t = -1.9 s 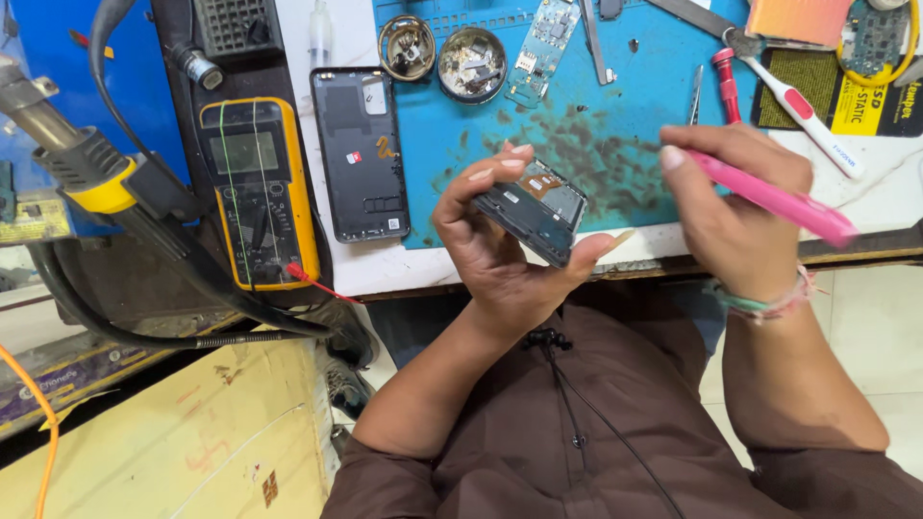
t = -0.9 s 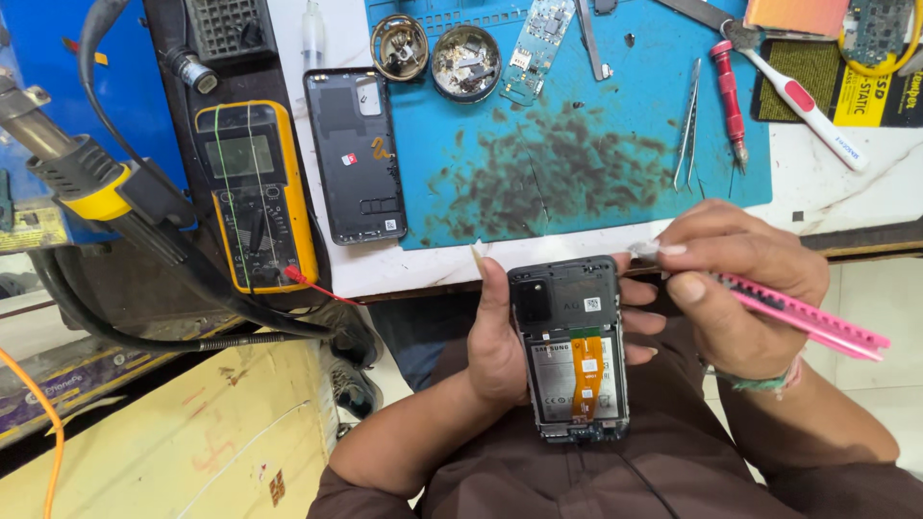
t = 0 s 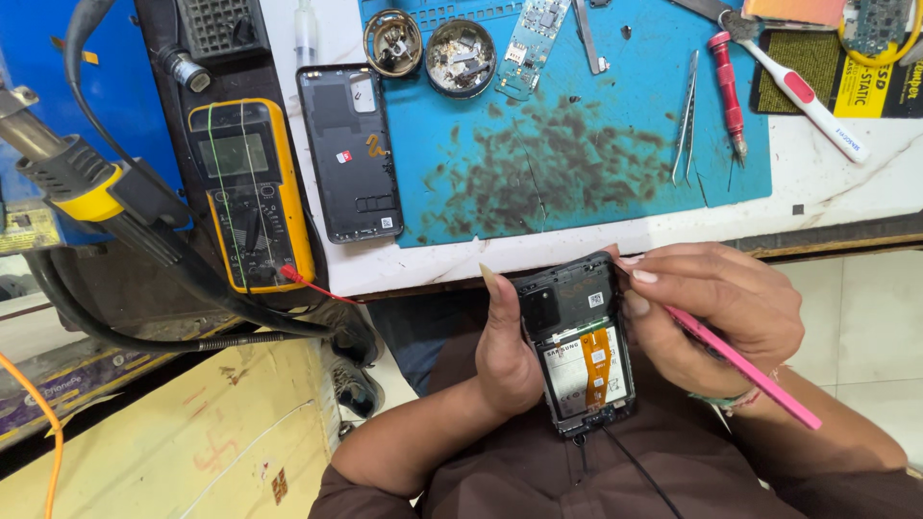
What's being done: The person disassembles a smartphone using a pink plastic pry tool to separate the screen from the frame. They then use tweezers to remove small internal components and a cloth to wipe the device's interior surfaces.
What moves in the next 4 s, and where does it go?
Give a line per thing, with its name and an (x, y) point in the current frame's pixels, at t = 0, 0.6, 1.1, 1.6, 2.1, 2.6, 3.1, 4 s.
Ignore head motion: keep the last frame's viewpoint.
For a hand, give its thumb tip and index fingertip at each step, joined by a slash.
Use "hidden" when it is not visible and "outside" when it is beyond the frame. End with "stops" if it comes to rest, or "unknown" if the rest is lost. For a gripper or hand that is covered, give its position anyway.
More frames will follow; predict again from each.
pink pry tool: (724, 350) (740, 268) (743, 274) (756, 292) (758, 322) (755, 316) (706, 277) (824, 263)
smartphone body: (577, 343) (577, 351) (576, 352) (576, 349) (573, 352) (576, 354) (575, 364) (573, 336)
left hand: (489, 279)/(603, 257) (485, 272)/(620, 284) (484, 274)/(615, 261) (485, 285)/(614, 261) (481, 256)/(612, 262) (479, 268)/(611, 263) (495, 255)/(614, 277) (482, 245)/(609, 249)
right hand: (632, 286)/(640, 271) (669, 281)/(657, 263) (664, 280)/(649, 259) (658, 284)/(648, 272) (663, 300)/(660, 287) (663, 309)/(655, 295) (664, 293)/(645, 279) (724, 241)/(709, 206)

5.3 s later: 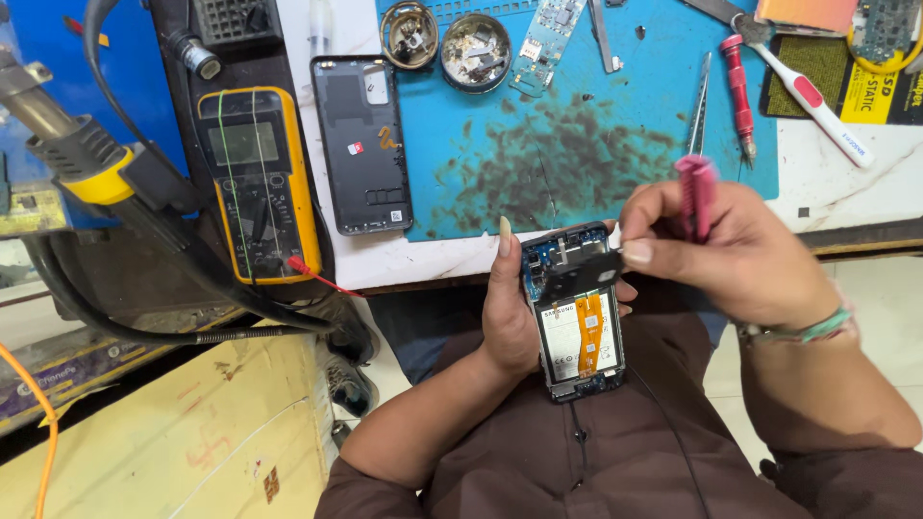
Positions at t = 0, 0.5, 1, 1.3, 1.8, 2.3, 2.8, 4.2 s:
pink pry tool: (697, 199) (417, 95) (645, 237) (622, 269) (612, 261) (612, 265) (612, 297) (693, 319)
smartphone body: (574, 313) (563, 318) (553, 294) (567, 292) stops
black motherboard cover plate: (577, 271) (401, 175) (362, 150) stops
left hand: (499, 236)/(607, 230) (470, 244)/(589, 227) (457, 229)/(575, 208) (476, 224)/(589, 207) (493, 226)/(593, 217) (495, 223)/(601, 217) stops
right hand: (630, 256)/(636, 255) (411, 146)/(407, 144) (609, 249)/(605, 231) (624, 278)/(609, 245) (621, 279)/(611, 251) (625, 281)/(615, 255) (614, 300)/(598, 268) (658, 341)/(655, 321)

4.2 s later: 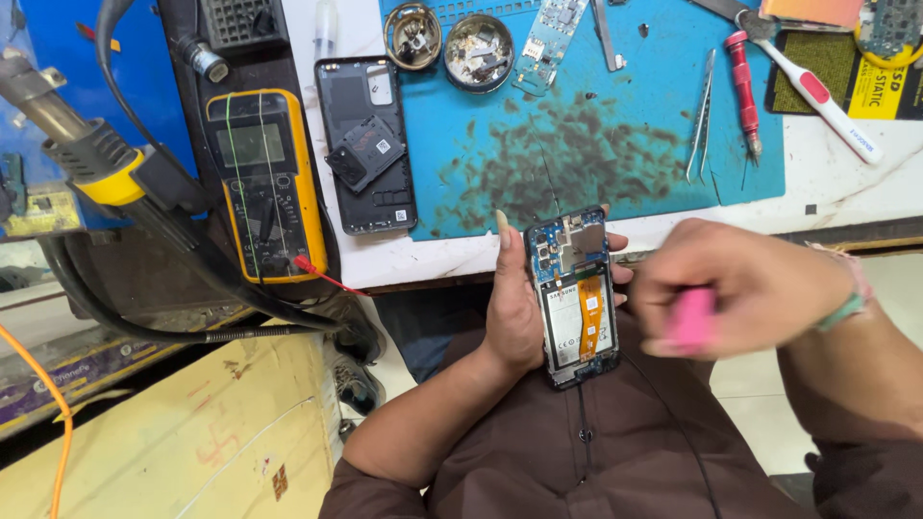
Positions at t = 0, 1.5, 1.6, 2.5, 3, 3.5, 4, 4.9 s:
pink pry tool: (692, 320) (744, 195) (712, 213) (597, 293) (753, 221) (776, 197) (750, 208) (746, 186)
smartphone body: (574, 297) (533, 234) (516, 211) (536, 204) (547, 199) (576, 241) (577, 239) (574, 232)
phone screen panel with orange flex cable: hidden hidden hidden hidden (547, 199) (576, 241) (577, 239) (574, 232)
left hand: (502, 229)/(597, 214) (415, 205)/(522, 144) (391, 199)/(489, 119) (408, 198)/(482, 112) (439, 150)/(582, 125) (494, 180)/(622, 190) (496, 179)/(622, 181) (505, 171)/(617, 175)
right hand: (658, 342)/(655, 322) (683, 223)/(687, 213) (655, 232)/(656, 218) (591, 277)/(596, 221) (688, 210)/(662, 237) (691, 184)/(688, 151) (666, 172)/(665, 139) (656, 163)/(650, 143)

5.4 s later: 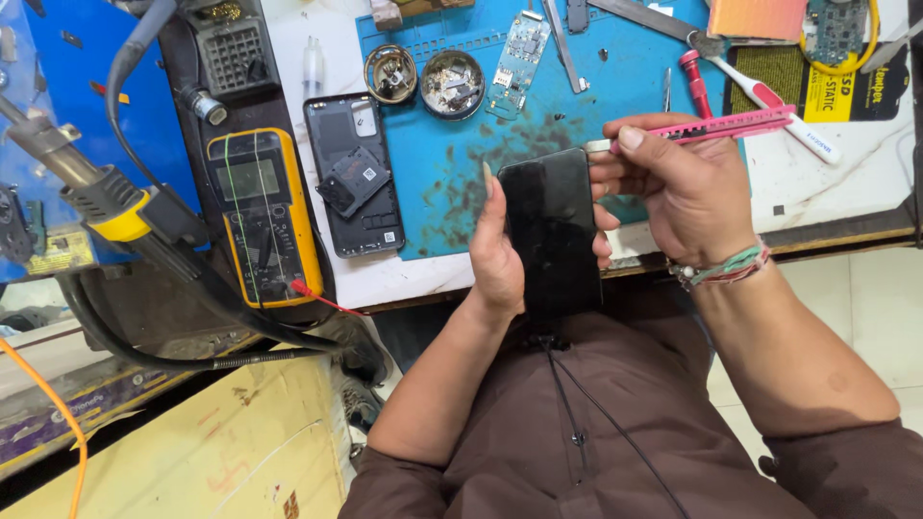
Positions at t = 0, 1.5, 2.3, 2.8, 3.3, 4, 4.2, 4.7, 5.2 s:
pink pry tool: (699, 131) (762, 161) (735, 216) (721, 157) (669, 218) (649, 212) (650, 210) (638, 181) (723, 177)
smartphone body: (552, 234) (555, 165) (581, 149) (594, 154) (585, 179) (566, 195) (553, 194) (525, 161) (543, 172)
phone screen panel with orange flex cable: (552, 234) (555, 170) (584, 153) (591, 163) (585, 187) (559, 204) (548, 201) (521, 173) (543, 187)
left hand: (481, 179)/(596, 181) (606, 166)/(565, 169) (606, 151)/(576, 131) (576, 197)/(578, 143) (568, 198)/(560, 158) (594, 193)/(546, 191) (587, 191)/(536, 179) (501, 118)/(451, 120) (473, 153)/(447, 168)
right hand: (627, 124)/(612, 117) (664, 158)/(656, 148) (628, 184)/(639, 159) (636, 153)/(630, 137) (572, 185)/(581, 170) (582, 197)/(579, 196) (576, 198)/(576, 188) (565, 185)/(564, 174) (638, 190)/(639, 173)

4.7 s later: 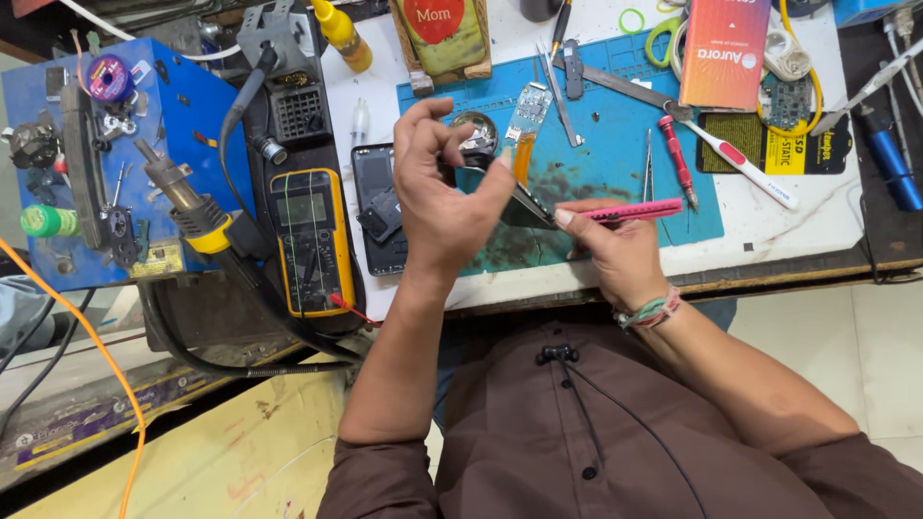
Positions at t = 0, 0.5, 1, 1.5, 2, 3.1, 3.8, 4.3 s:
pink pry tool: (623, 213) (695, 209) (713, 215) (624, 216) (638, 205) (587, 221) (592, 211) (786, 120)
smartphone body: (522, 195) (540, 206) (539, 207) (533, 202) (544, 188) (552, 175) (587, 155) (703, 108)
phone screen panel with orange flex cable: (519, 205) (540, 219) (542, 223) (542, 225) (551, 231) (544, 239) (520, 163) (484, 170)
metal tweezers: (648, 169) (648, 169) (695, 164) (731, 115) stops
left hand: (500, 158)/(459, 160) (480, 190)/(458, 203) (484, 199)/(467, 204) (498, 210)/(469, 196) (502, 232)/(468, 184) (521, 210)/(494, 129) (540, 141)/(542, 123) (425, 133)/(440, 118)
right hand: (560, 217)/(559, 208) (623, 221)/(624, 206) (651, 214)/(644, 202) (590, 205)/(587, 190) (606, 180)/(608, 174) (567, 198)/(582, 178) (585, 156)/(616, 174) (731, 84)/(732, 75)

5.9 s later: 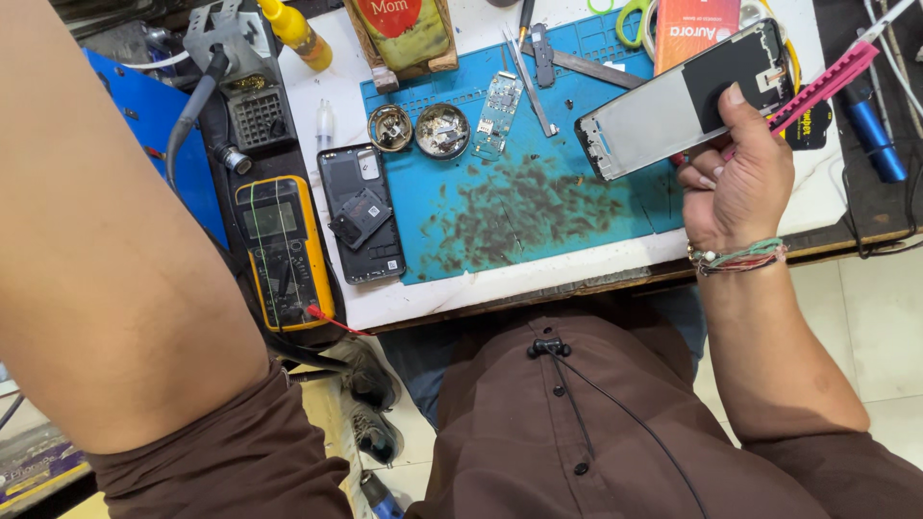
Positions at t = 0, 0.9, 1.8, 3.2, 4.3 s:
pink pry tool: (812, 95) (676, 67) (558, 124) hidden hidden
smartphone body: (684, 101) (586, 143) (507, 208) (545, 184) (541, 194)
left hand: (5, 39)/outside (556, 123)/(588, 113) (482, 200)/(506, 183) (554, 234)/(505, 169) (562, 260)/(506, 185)
right hand: (739, 89)/(722, 108) (607, 100)/(599, 88) (531, 138)/(567, 92) (570, 141)/(562, 120) (524, 139)/(520, 134)

